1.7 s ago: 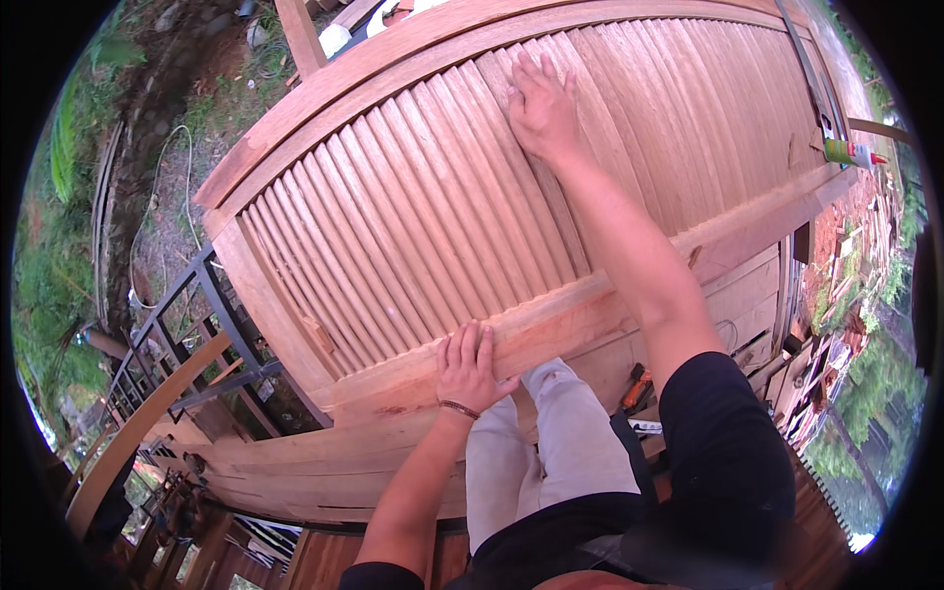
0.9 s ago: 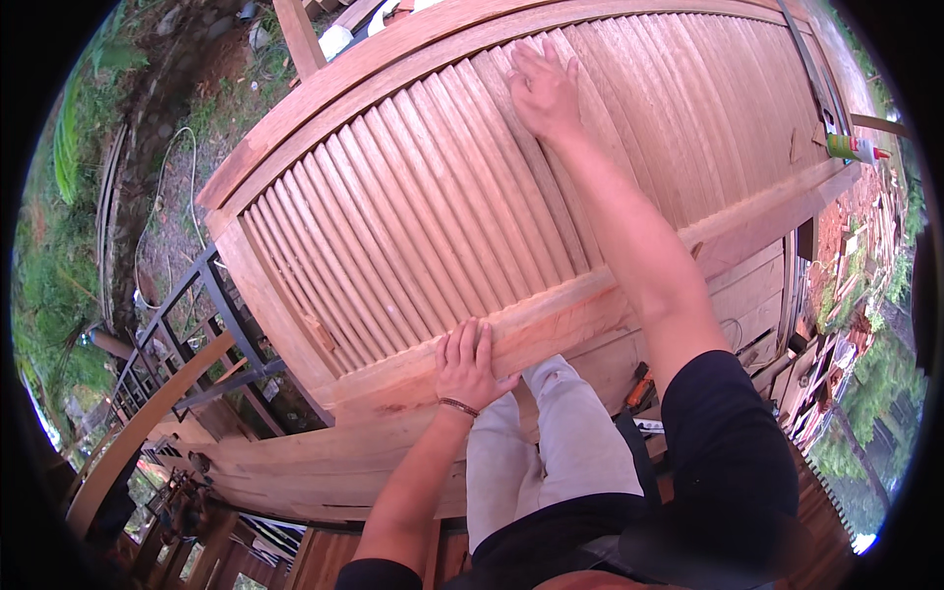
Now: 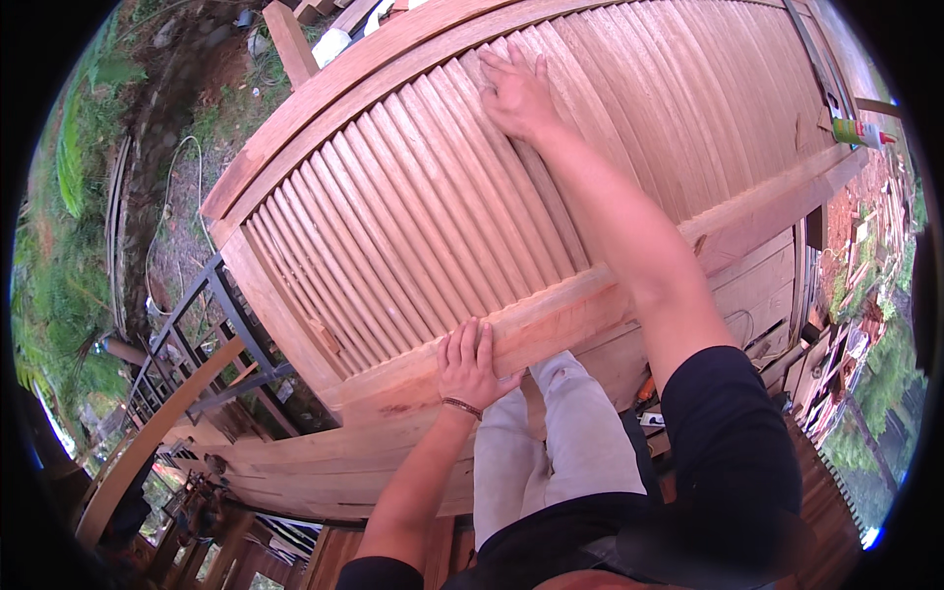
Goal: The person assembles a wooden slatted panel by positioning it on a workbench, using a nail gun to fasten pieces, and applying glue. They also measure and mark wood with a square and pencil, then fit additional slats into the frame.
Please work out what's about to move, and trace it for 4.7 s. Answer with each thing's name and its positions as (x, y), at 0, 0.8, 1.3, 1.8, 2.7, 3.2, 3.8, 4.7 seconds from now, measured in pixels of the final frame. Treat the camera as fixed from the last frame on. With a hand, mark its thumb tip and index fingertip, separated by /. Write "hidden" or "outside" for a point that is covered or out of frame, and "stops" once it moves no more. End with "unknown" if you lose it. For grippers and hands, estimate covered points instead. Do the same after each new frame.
small triangular wood block: (799, 131) (799, 131) (799, 131) (799, 131) (803, 131) (543, 29) (505, 62) (537, 79)
right hand: (489, 79)/(484, 60) (490, 78)/(497, 69) (489, 84)/(483, 70) (733, 255)/(749, 254) (808, 139)/(814, 141) (547, 62)/(563, 36) (516, 78)/(531, 53) (540, 107)/(551, 90)

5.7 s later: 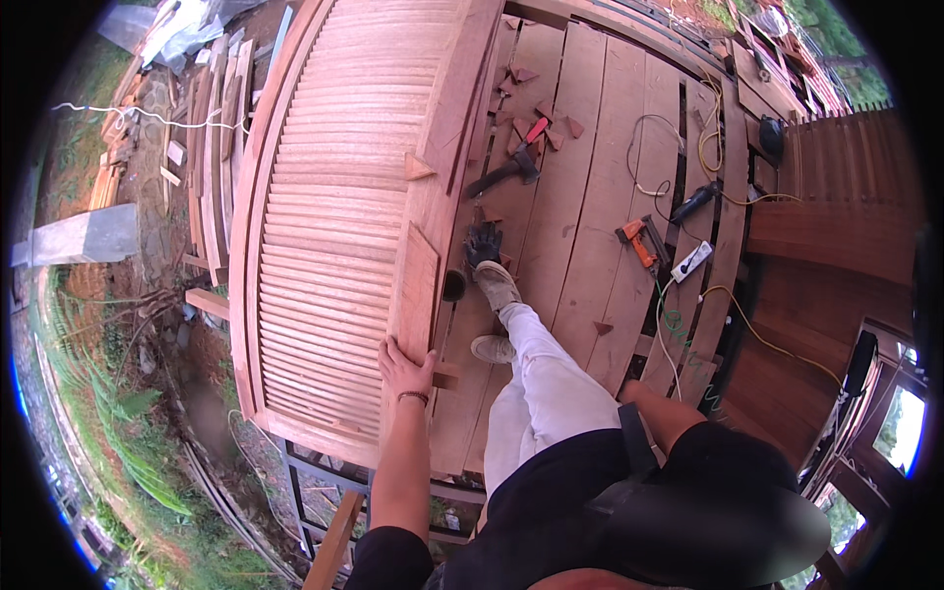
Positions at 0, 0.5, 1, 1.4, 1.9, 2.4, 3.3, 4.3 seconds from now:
long reddish wooden plank: (479, 125) (479, 125) (479, 125) (479, 125) (501, 86) (519, 55) (548, 532) (306, 501)
left hand: (430, 354)/(386, 340) (496, 420)/(487, 410) (497, 374)/(482, 366) (576, 299)/(567, 283) (611, 228)/(603, 209) (616, 249)/(610, 230) (495, 425)/(509, 393) (360, 447)/(353, 461)
right hand: (614, 402)/(621, 397) (613, 369)/(613, 368) (646, 313)/(643, 312) (592, 271)/(593, 272) (467, 156)/(471, 160) (559, 142)/(557, 147) (635, 330)/(615, 313) (627, 318)/(629, 303)

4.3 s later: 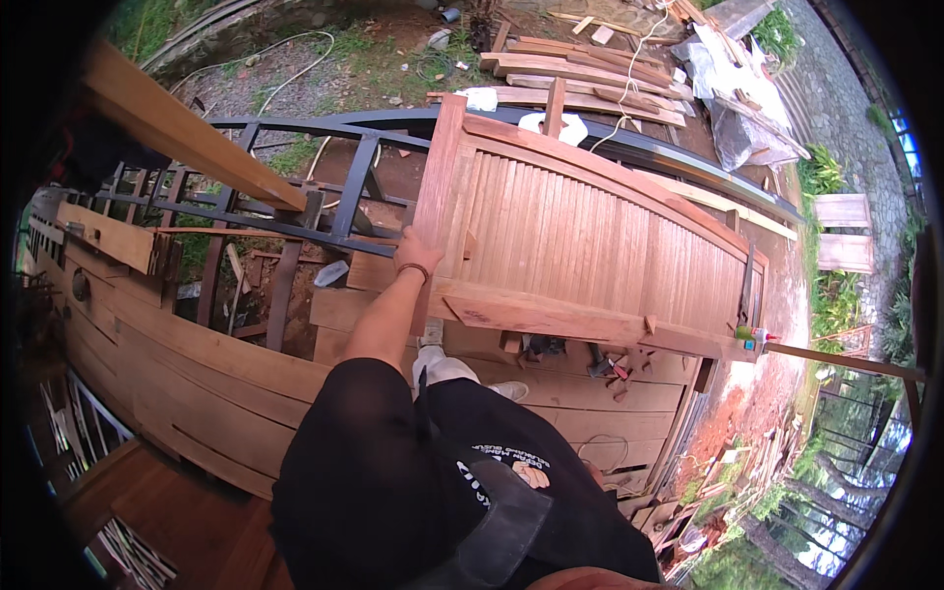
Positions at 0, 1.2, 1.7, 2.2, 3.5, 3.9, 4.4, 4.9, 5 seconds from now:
left hand: (440, 251)/(411, 235) (422, 319)/(419, 316) (424, 319)/(415, 314) (419, 319)/(415, 314) (521, 399)/(513, 390) (588, 377)/(579, 374) (621, 375)/(616, 378) (626, 445)/(619, 448) (627, 450)/(620, 451)
right hand: (576, 466)/(577, 464) (580, 450)/(581, 447) (579, 459)/(577, 458) (574, 454)/(575, 452) (538, 505)/(532, 505) (602, 488)/(597, 487) (661, 445)/(658, 445) (736, 345)/(735, 340) (733, 342)/(731, 338)

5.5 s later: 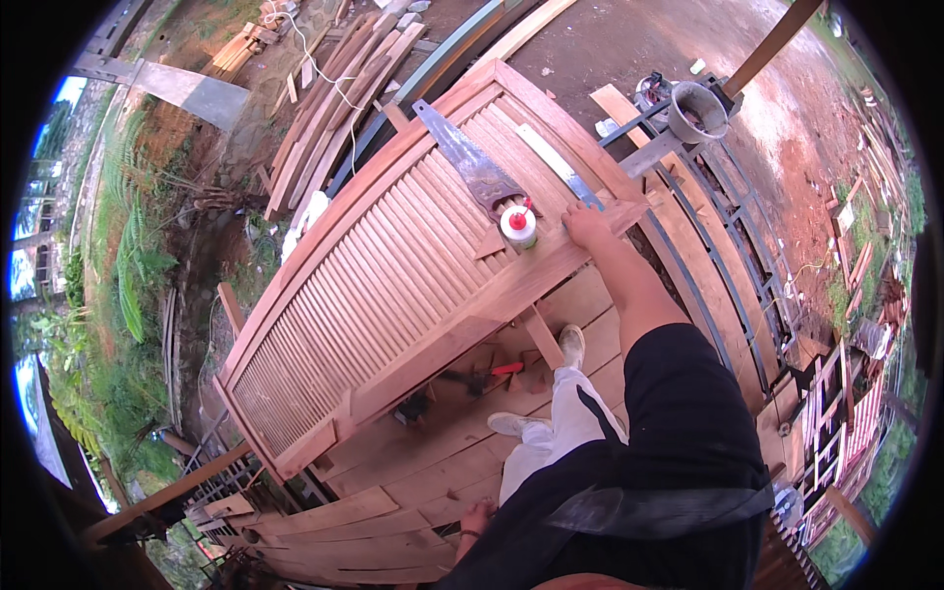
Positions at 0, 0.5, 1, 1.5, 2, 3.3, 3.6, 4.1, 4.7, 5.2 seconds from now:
long reddish wooden plank: (246, 429) (246, 429) (246, 429) (246, 429) (246, 429) (253, 422) (254, 424) (263, 420) (280, 406) (265, 427)
steel try square with teal handle: (568, 174) (567, 170) (644, 318) (554, 319) (326, 521) (279, 448) (274, 435) (274, 442) stops
left hand: (485, 502)/(489, 500) (458, 509)/(460, 506) (504, 486)/(508, 482) (495, 515)/(499, 510) (404, 544)/(410, 534) (284, 460)/(280, 460) (298, 471)/(290, 465) (302, 474)/(291, 467) unknown
right hand: (569, 224)/(567, 222) (565, 222)/(562, 218) (607, 254)/(609, 249) (531, 379)/(536, 366) (342, 521)/(339, 511) (299, 463)/(305, 456) (289, 440)/(288, 430) (246, 398)/(243, 381) stops

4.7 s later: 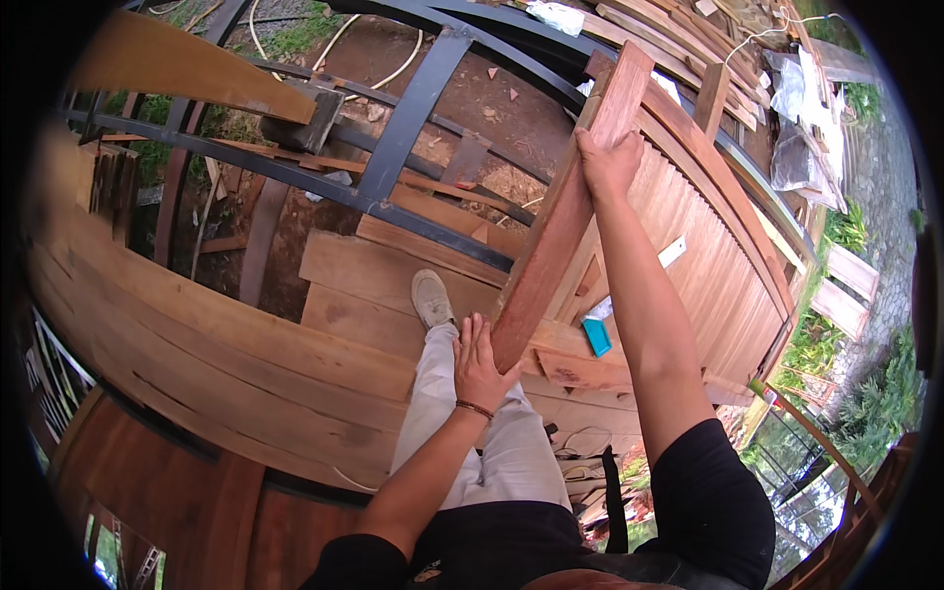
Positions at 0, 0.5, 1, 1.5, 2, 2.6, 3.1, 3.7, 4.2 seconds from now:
long reddish wooden plank: (571, 209) (555, 219) (553, 236) (558, 225) (557, 224) (582, 226) (582, 226) (582, 226) (543, 234)
steel try square with teal handle: (605, 307) (605, 307) (605, 307) (605, 307) (605, 307) (623, 279) (612, 263) (582, 306) (587, 289)
right hand: (580, 132)/(635, 131) (572, 125)/(629, 129) (574, 124)/(629, 128) (578, 121)/(627, 131) (610, 178)/(647, 171) (592, 344)/(605, 328) (587, 341)/(596, 315) (561, 367)/(565, 360) (562, 340)/(569, 338)

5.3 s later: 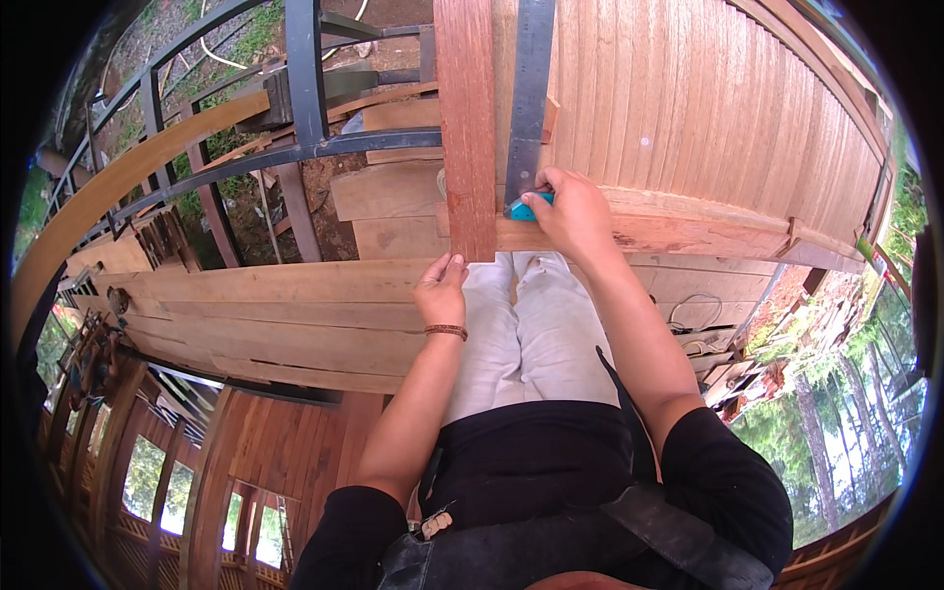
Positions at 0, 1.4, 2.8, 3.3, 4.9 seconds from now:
long reddish wooden plank: (468, 100) (468, 99) (463, 59) (463, 55) (465, 84)
steel try square with teal handle: (525, 130) (511, 121) (506, 117) (507, 118) (509, 127)
left hand: (457, 257)/(451, 253) (457, 254)/(452, 250) (437, 107)/(405, 91) outside (481, 5)/outside

